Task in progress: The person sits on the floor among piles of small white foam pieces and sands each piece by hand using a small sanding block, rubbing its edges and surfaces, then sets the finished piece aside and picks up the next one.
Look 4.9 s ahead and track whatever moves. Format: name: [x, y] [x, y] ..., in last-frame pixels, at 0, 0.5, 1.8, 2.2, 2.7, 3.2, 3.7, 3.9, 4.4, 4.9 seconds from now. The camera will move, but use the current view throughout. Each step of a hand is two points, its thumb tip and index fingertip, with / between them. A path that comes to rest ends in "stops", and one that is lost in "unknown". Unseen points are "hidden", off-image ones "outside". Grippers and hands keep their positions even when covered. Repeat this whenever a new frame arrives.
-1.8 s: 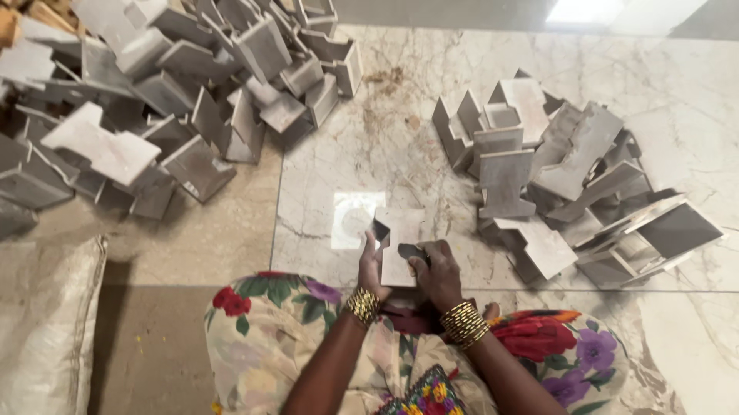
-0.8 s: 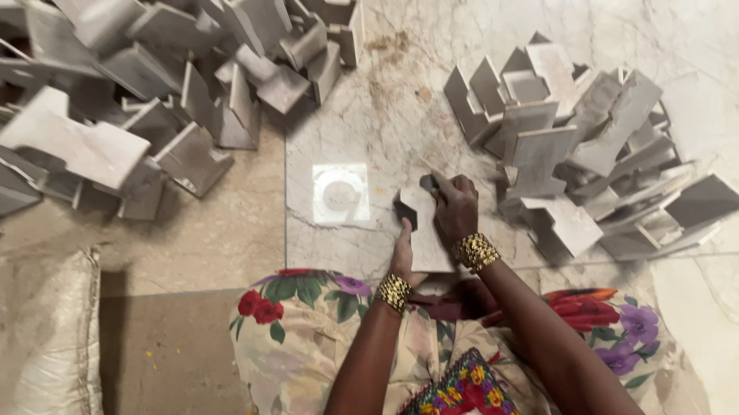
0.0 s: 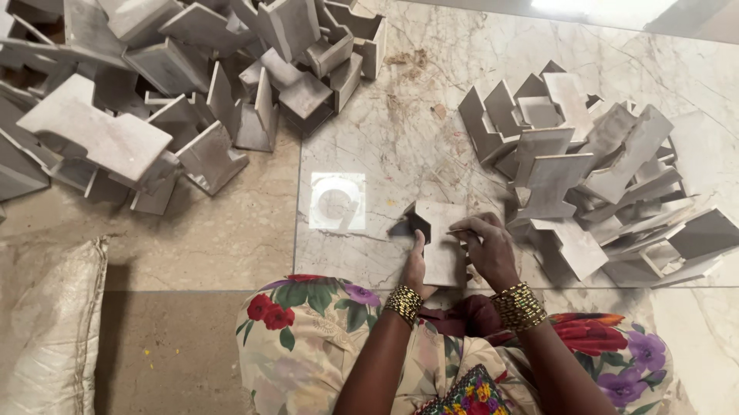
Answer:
small sanding block: [460, 234] hidden [438, 204] [446, 281] [501, 246] [467, 225] [481, 224] [440, 263] [453, 242] [446, 209]
white notched foam piece: [439, 242] [434, 242] [437, 240] [440, 259] [439, 237] [437, 248] [444, 239] [442, 235] [424, 221] [430, 224]
left hand: [418, 229]/[450, 233] [432, 241]/[454, 239] [421, 229]/[446, 231] [444, 231]/[438, 213] [428, 235]/[432, 237] [390, 224]/[433, 216] [415, 224]/[436, 216] [409, 224]/[433, 214] [440, 229]/[455, 236] [450, 244]/[442, 240]
right hand: [460, 233]/[454, 225] [396, 231]/[394, 234] [443, 199]/[438, 198] [453, 273]/[446, 264] [507, 250]/[510, 231] [464, 233]/[461, 224] [483, 238]/[483, 229] [455, 255]/[455, 242] [462, 227]/[457, 217] [433, 226]/[445, 197]

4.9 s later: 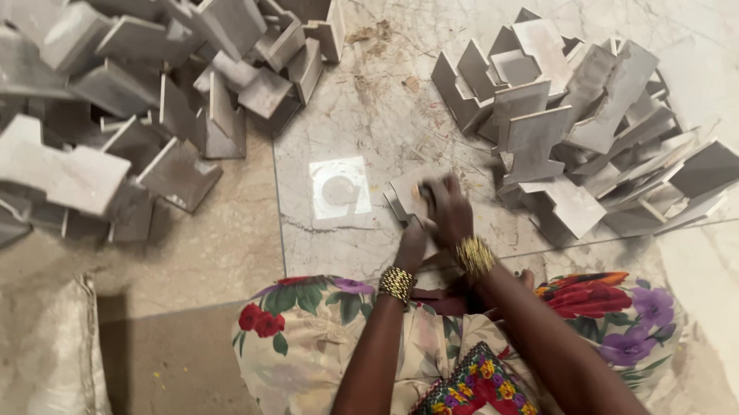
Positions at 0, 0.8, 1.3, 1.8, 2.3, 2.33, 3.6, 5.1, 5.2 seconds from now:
small sanding block: [424, 190] [410, 167] [462, 228] [475, 237] [491, 238] [489, 234] [474, 221] [628, 237] [617, 238]
white notched foam piece: [416, 205] [430, 214] [433, 218] [433, 223] [420, 215] [421, 215] [418, 229] [597, 171] [606, 178]
left hand: [438, 223]/[431, 219] [454, 248]/[435, 234] [432, 223]/[434, 207] [435, 225]/[432, 225] [442, 230]/[437, 215] [443, 234]/[441, 219] [448, 249]/[450, 229] [661, 154]/[628, 132] [669, 166]/[638, 128]
right hand: [413, 209]/[420, 178] [401, 164]/[404, 160] [458, 237]/[453, 225] [475, 234]/[472, 220] [491, 232]/[492, 214] [490, 229]/[491, 212] [464, 233]/[458, 222] [719, 246]/[633, 204] [685, 228]/[632, 214]

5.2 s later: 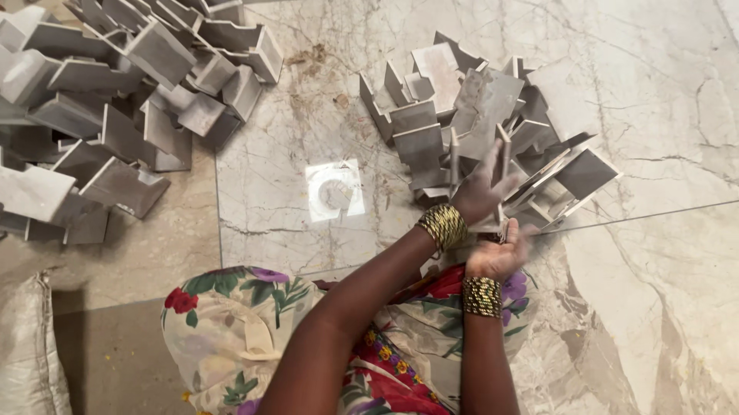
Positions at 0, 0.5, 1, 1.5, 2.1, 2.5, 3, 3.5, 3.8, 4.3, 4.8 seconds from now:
small sanding block: [493, 236] [539, 218] [491, 181] [467, 215] [358, 216] [384, 229] [379, 232] [373, 212] [317, 176] [322, 186] [377, 220]
white notched foam piece: [478, 184] [491, 185] [498, 193] stops
white notched foam piece: [127, 188] [127, 188] [127, 188] [127, 188] [125, 181] [208, 190] [293, 205] [324, 208] [326, 211] [331, 207] [355, 225]
left hand: [514, 174]/[497, 141] [480, 215]/[458, 182] [470, 203]/[467, 183] [411, 186]/[404, 178] [109, 171]/[96, 167] [170, 170]/[163, 171] [247, 205]/[258, 207] [294, 203]/[293, 208] [305, 210]/[314, 214] [317, 216]/[326, 217] [312, 223]/[330, 226]
right hand: [536, 227]/[511, 215] [520, 215]/[556, 208] [493, 178]/[487, 166] [455, 217]/[460, 204] [353, 219]/[357, 207] [381, 229]/[384, 219] [379, 227]/[374, 219] [366, 207]/[365, 199] [314, 171]/[310, 156] [323, 187]/[318, 176] [374, 214]/[374, 208]

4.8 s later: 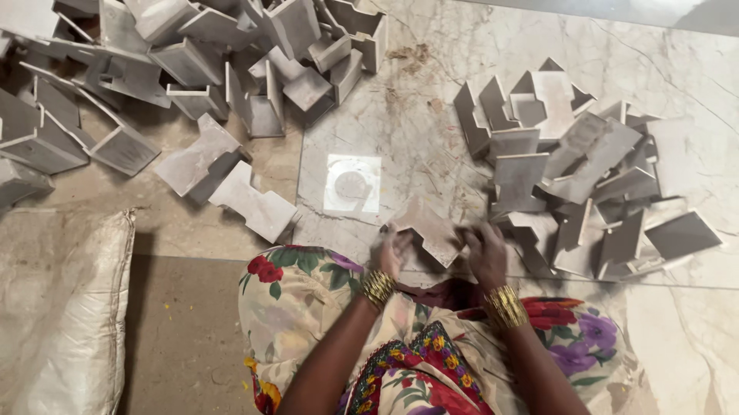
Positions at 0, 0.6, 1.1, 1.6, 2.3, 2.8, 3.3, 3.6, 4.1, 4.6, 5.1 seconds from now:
small sanding block: [468, 234] [416, 191] [481, 242] [449, 239] [480, 217] [455, 245] [462, 249] [470, 243] [451, 207] [432, 172] [421, 169]
white notched foam piece: [427, 231] [412, 219] [425, 208] [427, 230] [445, 242] [434, 238] [425, 230] [427, 226] [428, 218] stops
left hand: [395, 221]/[406, 226] [386, 213]/[397, 209] [410, 217]/[417, 210] [435, 263]/[427, 233] [447, 268]/[441, 247] [435, 255]/[435, 234] [434, 272]/[430, 267] [429, 265]/[424, 255] [432, 254]/[419, 225] [422, 251]/[414, 226] [422, 249]/[416, 227]
right hand: [467, 227]/[467, 221] [412, 192]/[410, 179] [475, 244]/[479, 228] [447, 238]/[451, 221] [469, 221]/[472, 205] [462, 242]/[465, 220] [436, 261]/[447, 243] [469, 236]/[477, 220] [433, 239]/[430, 231] [431, 170]/[423, 162] [413, 164]/[415, 160]

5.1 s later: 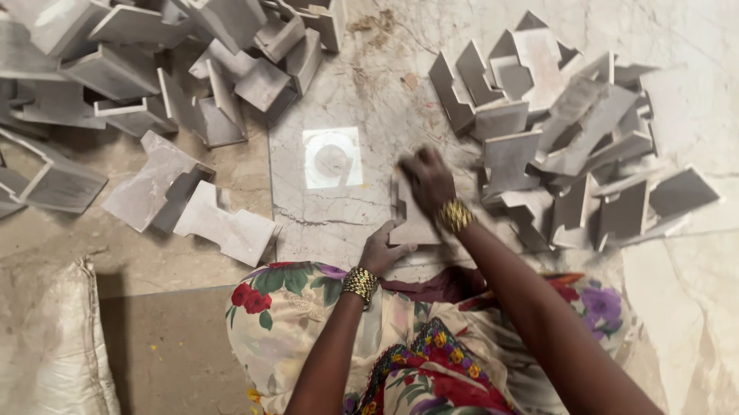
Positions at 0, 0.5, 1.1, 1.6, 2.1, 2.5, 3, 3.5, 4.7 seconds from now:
small sanding block: [405, 167] [418, 207] [432, 252] [467, 256] [429, 219] [424, 224] [419, 229] [413, 235] [431, 192]
white notched foam piece: [416, 211] [434, 212] [437, 218] [421, 231] [409, 236] [430, 238] [430, 230] [418, 220] [411, 241]
left hand: [416, 247]/[406, 222] [427, 252]/[418, 225] [425, 249]/[407, 242] [414, 249]/[416, 242] [408, 210]/[389, 202] [425, 236]/[399, 206] [414, 236]/[396, 207] [402, 226]/[390, 203] [393, 211]/[395, 205]
right hand: [395, 163]/[397, 158] [433, 256]/[423, 235] [437, 246]/[422, 231] [467, 253]/[465, 239] [428, 217]/[423, 208] [430, 254]/[431, 239] [403, 250]/[403, 228] [415, 242]/[412, 229] [435, 197]/[432, 185]

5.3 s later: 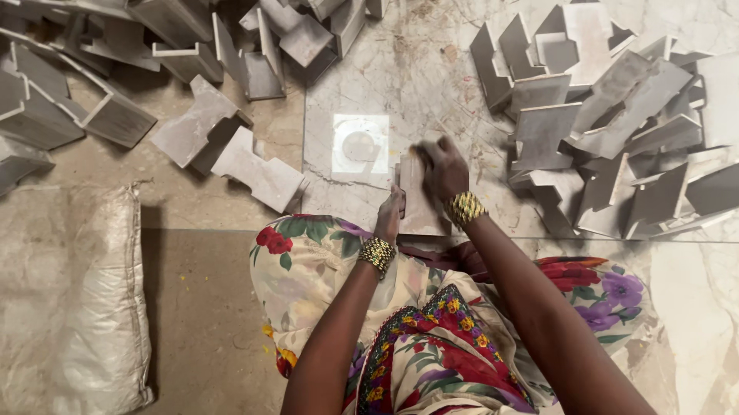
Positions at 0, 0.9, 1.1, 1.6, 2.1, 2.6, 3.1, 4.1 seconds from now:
small sanding block: [421, 153] [568, 236] outside outside [632, 195] [503, 200] [520, 199] [452, 183]
white notched foam piece: [420, 196] [648, 200] outside outside outside stops
white notched foam piece: [257, 171] [257, 171] [257, 171] [257, 171] [257, 171] [321, 145] [494, 197] [444, 190]
left hand: [394, 177]/[405, 181] [540, 194]/[542, 177] [631, 185]/[609, 148] [629, 191]/[600, 155] [376, 122]/[320, 121] [312, 157]/[310, 155] [480, 221]/[476, 200] [448, 223]/[435, 187]
right hand: [419, 151]/[416, 144] [569, 240]/[563, 227] outside outside [640, 203]/[639, 199] [503, 200]/[503, 189] [522, 203]/[528, 193] [465, 184]/[464, 168]

